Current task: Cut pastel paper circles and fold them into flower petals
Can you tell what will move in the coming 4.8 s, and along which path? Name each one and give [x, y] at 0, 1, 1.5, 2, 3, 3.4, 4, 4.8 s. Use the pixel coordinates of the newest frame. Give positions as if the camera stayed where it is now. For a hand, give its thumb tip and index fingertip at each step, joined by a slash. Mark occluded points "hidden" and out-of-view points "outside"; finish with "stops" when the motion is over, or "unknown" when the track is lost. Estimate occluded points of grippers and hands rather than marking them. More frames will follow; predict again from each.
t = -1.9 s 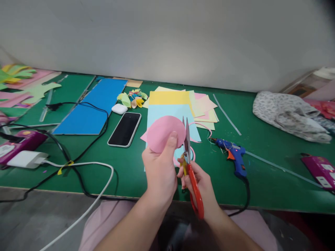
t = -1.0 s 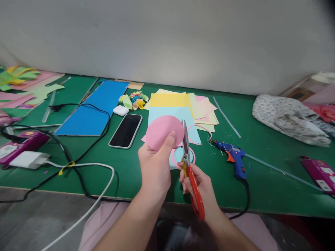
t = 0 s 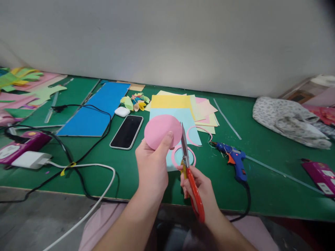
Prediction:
left hand: [172, 134]/[168, 136] [169, 132]/[165, 134] [167, 131]/[162, 131] [168, 132]/[164, 134] [172, 134]/[168, 134] [170, 131]/[165, 133] [166, 130]/[162, 131] [173, 133]/[169, 131]
right hand: [179, 178]/[177, 172] [177, 178]/[177, 174] [177, 179]/[177, 175] [177, 179]/[174, 170] [181, 175]/[177, 170] [181, 176]/[179, 172] [180, 176]/[177, 173] [185, 174]/[177, 167]

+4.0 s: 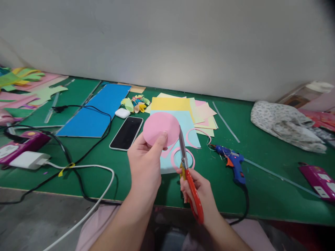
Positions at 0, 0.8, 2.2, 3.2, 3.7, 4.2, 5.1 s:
pink paper circle: [162, 130] [168, 132] [172, 134] [167, 131] [165, 130] [162, 128] [168, 132]
left hand: [167, 133]/[163, 133] [174, 135]/[170, 133] [176, 137]/[173, 138] [171, 134]/[154, 118] [168, 133]/[149, 117] [165, 131]/[144, 116] [170, 133]/[152, 117]
right hand: [179, 178]/[176, 175] [184, 176]/[176, 169] [186, 176]/[178, 169] [184, 175]/[178, 172] [182, 177]/[177, 174] stops

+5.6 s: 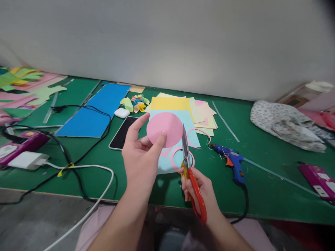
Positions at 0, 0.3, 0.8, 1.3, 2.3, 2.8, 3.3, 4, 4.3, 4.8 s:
pink paper circle: [165, 130] [164, 129] [162, 128] [163, 129] [190, 162] [189, 149] [172, 139] stops
scissors with red and yellow handles: [188, 168] [188, 168] [187, 169] [188, 169] [219, 156] [215, 157] [195, 165] [193, 166] stops
left hand: [166, 133]/[148, 116] [165, 133]/[147, 115] [163, 131]/[145, 115] [164, 130]/[146, 115] [191, 154]/[189, 147] [194, 150]/[184, 132] [176, 140]/[157, 118] stops
right hand: [182, 178]/[177, 175] [182, 178]/[178, 174] [181, 178]/[179, 176] [183, 178]/[176, 171] [198, 165]/[198, 155] [199, 164]/[199, 157] [187, 172]/[184, 161] [183, 175]/[181, 167] stops

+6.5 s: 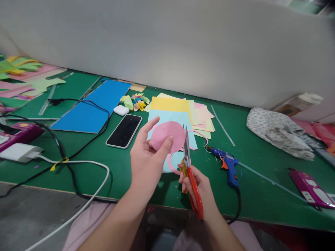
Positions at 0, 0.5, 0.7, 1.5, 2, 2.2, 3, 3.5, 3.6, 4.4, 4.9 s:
pink paper circle: [168, 137] [166, 136] [165, 136] [161, 134] [158, 132] [159, 132] [164, 135] [160, 134] [159, 133] [163, 135] [159, 133]
left hand: [173, 139]/[157, 119] [170, 138]/[155, 117] [170, 137]/[154, 117] [167, 134]/[149, 115] [161, 132]/[144, 113] [162, 132]/[144, 113] [166, 136]/[151, 114] [164, 134]/[148, 114] [162, 133]/[146, 114] [166, 136]/[149, 114] [161, 132]/[144, 113]
right hand: [180, 175]/[177, 168] [179, 177]/[176, 171] [178, 177]/[176, 171] [175, 177]/[176, 173] [175, 178]/[176, 176] [174, 179]/[173, 172] [181, 177]/[175, 172] [180, 178]/[175, 175] [181, 179]/[175, 175] [182, 178]/[175, 172] [180, 179]/[175, 177]

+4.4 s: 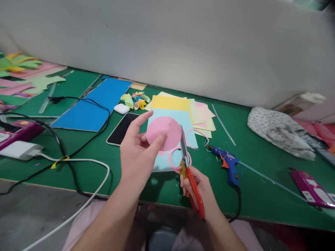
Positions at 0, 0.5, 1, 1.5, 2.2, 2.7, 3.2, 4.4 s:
pink paper circle: [164, 133] [160, 132] [163, 134] [167, 136] [163, 135] [186, 149] [193, 160] [184, 151]
scissors with red and yellow handles: [187, 167] [185, 168] [187, 168] [188, 167] [189, 166] [214, 158] [216, 158] [220, 157]
left hand: [166, 134]/[150, 112] [162, 130]/[145, 111] [165, 132]/[150, 113] [169, 135]/[157, 116] [166, 132]/[156, 118] [186, 153]/[184, 147] [189, 151]/[189, 148] [191, 149]/[180, 133]
right hand: [183, 177]/[175, 171] [181, 178]/[175, 175] [178, 177]/[174, 169] [184, 176]/[176, 170] [186, 174]/[177, 167] [203, 163]/[197, 156] [197, 165]/[199, 156] [207, 161]/[204, 154]

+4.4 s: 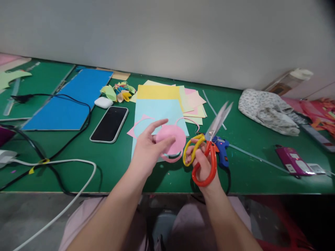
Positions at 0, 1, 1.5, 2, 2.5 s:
pink paper circle: [171, 140] [147, 136] stops
scissors with red and yellow handles: [207, 142] [177, 158] stops
left hand: [176, 138]/[166, 122] [154, 133]/[131, 99] stops
right hand: [193, 148]/[192, 141] [170, 166]/[166, 157] [169, 166]/[166, 158] [168, 167]/[166, 159] [172, 171]/[165, 159]

